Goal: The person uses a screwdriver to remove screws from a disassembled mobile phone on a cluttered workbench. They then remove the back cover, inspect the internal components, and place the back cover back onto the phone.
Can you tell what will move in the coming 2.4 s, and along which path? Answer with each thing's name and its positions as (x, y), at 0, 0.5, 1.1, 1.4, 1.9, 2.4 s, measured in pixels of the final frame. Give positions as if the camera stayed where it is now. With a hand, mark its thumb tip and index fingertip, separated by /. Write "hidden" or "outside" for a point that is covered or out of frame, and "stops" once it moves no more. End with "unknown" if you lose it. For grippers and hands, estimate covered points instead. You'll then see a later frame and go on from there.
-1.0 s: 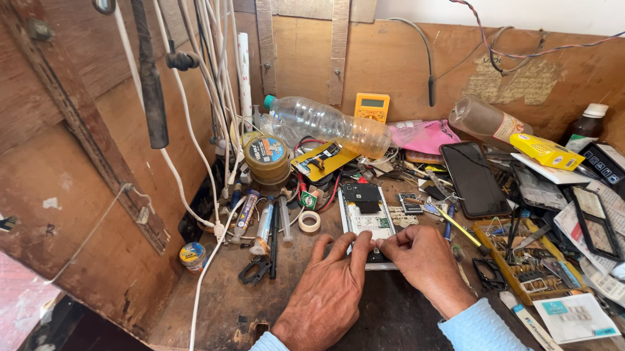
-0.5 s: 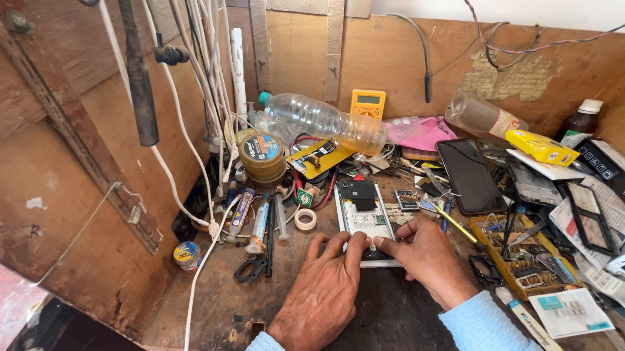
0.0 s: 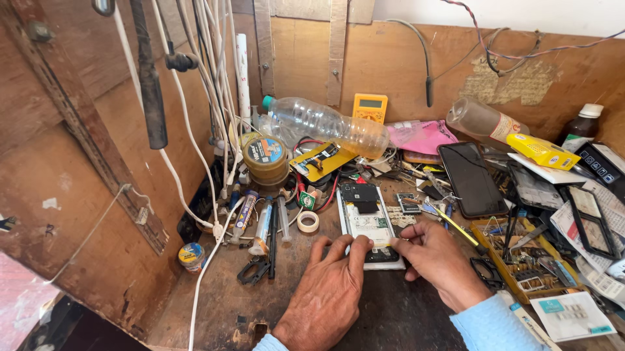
left hand: (347, 283)/(362, 240) (343, 282)/(358, 234) (347, 286)/(358, 230) (345, 282)/(355, 229) (347, 285)/(359, 231) (348, 285)/(361, 239)

